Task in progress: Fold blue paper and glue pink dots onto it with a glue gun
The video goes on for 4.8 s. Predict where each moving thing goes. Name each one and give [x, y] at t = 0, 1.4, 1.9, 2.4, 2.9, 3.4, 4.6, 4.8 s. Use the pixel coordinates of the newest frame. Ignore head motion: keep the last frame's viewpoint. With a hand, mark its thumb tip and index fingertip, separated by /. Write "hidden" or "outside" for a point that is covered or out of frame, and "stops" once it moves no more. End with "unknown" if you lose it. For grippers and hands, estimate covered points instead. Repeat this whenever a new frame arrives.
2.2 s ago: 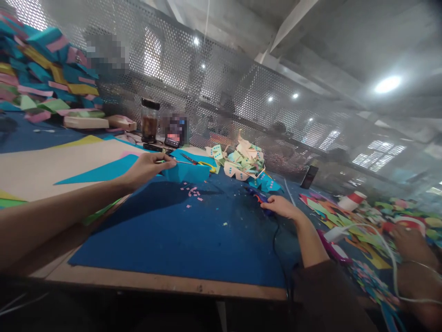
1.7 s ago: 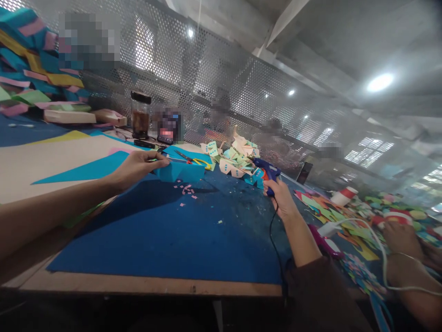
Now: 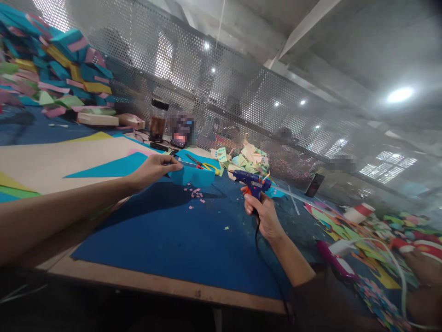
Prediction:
blue hot glue gun: [251, 183] [237, 187] [238, 186] [234, 190] [231, 194] [228, 197] [233, 191] [234, 191]
folded blue paper piece: [193, 176] [196, 192] [195, 194] [194, 195] [204, 199] stops
left hand: [186, 167]/[181, 170] [192, 179]/[187, 183] [191, 182]/[186, 185] [189, 181]/[188, 183] [217, 180]/[222, 178] [218, 186]/[222, 186] [212, 183]/[212, 184] [211, 180]/[211, 181]
right hand: [246, 194]/[243, 191] [225, 198]/[225, 198] [227, 199]/[225, 199] [223, 201]/[222, 202] [220, 203]/[219, 203] [219, 204]/[218, 201] [221, 201]/[221, 201] [223, 200]/[223, 200]

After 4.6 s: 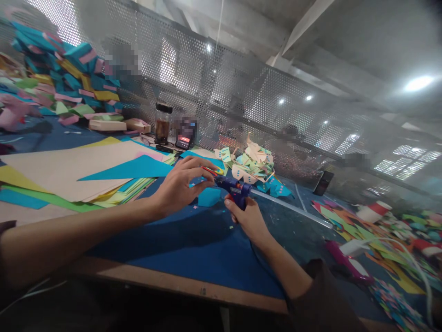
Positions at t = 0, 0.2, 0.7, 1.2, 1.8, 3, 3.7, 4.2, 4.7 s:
blue hot glue gun: [236, 190] [238, 190] [239, 188] [236, 192] [233, 192] [230, 193] [230, 192] [225, 196] [227, 196]
left hand: [215, 182]/[215, 183] [214, 180]/[214, 180] [210, 176]/[210, 178] [213, 182]/[215, 180] [216, 187]/[216, 184] [215, 186]/[211, 191] [214, 182]/[213, 188] [218, 187]/[215, 192] [215, 187]/[212, 192]
right hand: [225, 200]/[225, 200] [226, 199]/[226, 199] [228, 197]/[228, 198] [228, 200]/[228, 197] [229, 200]/[231, 196] [230, 205]/[231, 196] [232, 204]/[233, 194] [232, 207]/[231, 195] [231, 206]/[230, 196]

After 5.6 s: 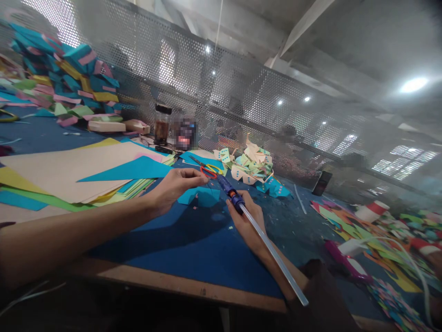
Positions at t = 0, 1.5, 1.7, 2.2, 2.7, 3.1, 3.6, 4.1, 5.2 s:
blue hot glue gun: [231, 194] [218, 206] [219, 207] [233, 196] [238, 190] [239, 190] [234, 192] [234, 194] [225, 200]
left hand: [211, 179]/[207, 184] [208, 170]/[205, 174] [205, 169]/[203, 173] [200, 163]/[200, 167] [199, 160]/[199, 164] [208, 171]/[207, 174] [211, 185]/[209, 187] [210, 185]/[210, 184] [215, 183]/[213, 189]
right hand: [230, 203]/[231, 198] [225, 217]/[221, 205] [224, 218]/[221, 207] [228, 205]/[230, 204] [232, 198]/[233, 195] [234, 198]/[236, 195] [235, 203]/[236, 193] [236, 205]/[236, 194] [232, 208]/[231, 198]

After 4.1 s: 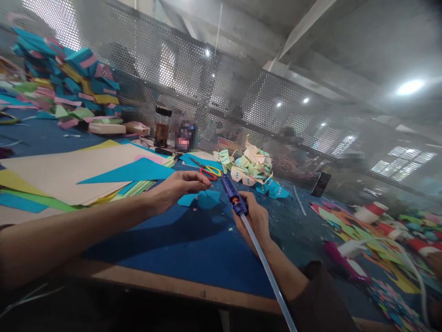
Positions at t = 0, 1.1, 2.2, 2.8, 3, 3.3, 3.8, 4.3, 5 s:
blue hot glue gun: [233, 196] [225, 201] [224, 203] [233, 195] [231, 197] [228, 199] [224, 203] [229, 199] [231, 196]
left hand: [210, 187]/[210, 186] [215, 185]/[213, 191] [213, 189]/[210, 193] [211, 190]/[207, 194] [213, 189]/[208, 192] [214, 186]/[211, 191] [213, 190]/[211, 193] [212, 192]/[209, 195] [212, 184]/[210, 191]

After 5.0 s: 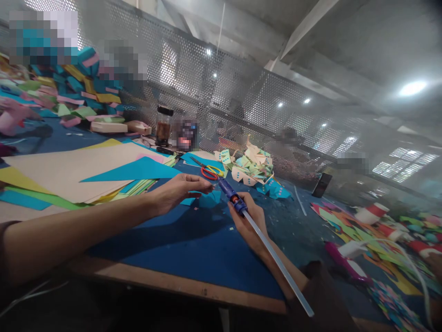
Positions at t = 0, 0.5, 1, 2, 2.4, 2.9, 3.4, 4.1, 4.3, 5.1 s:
left hand: [213, 184]/[211, 190] [214, 183]/[211, 191] [215, 185]/[212, 192] [214, 188]/[210, 192] [214, 190]/[211, 193] [216, 193]/[214, 198] [219, 201]/[216, 207] [217, 204]/[214, 207] [216, 199]/[213, 204] [213, 190]/[206, 193]

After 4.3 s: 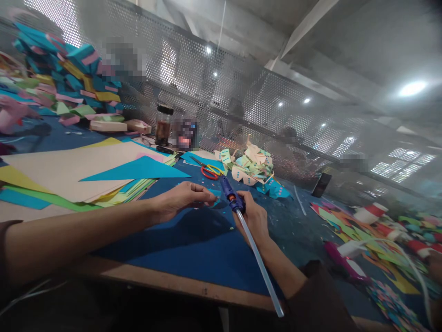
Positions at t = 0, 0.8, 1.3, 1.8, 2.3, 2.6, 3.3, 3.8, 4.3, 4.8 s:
blue hot glue gun: [231, 195] [239, 192] [242, 190] [246, 188] [248, 186] [247, 186] [239, 192] [230, 196] stops
left hand: [217, 199]/[213, 203] [214, 190]/[207, 193] [212, 189]/[210, 191] [214, 192]/[208, 195] [209, 183]/[205, 185] [206, 173]/[202, 176] [208, 171]/[205, 173] [212, 188]/[213, 185] [213, 185]/[209, 189] [213, 179]/[210, 183]

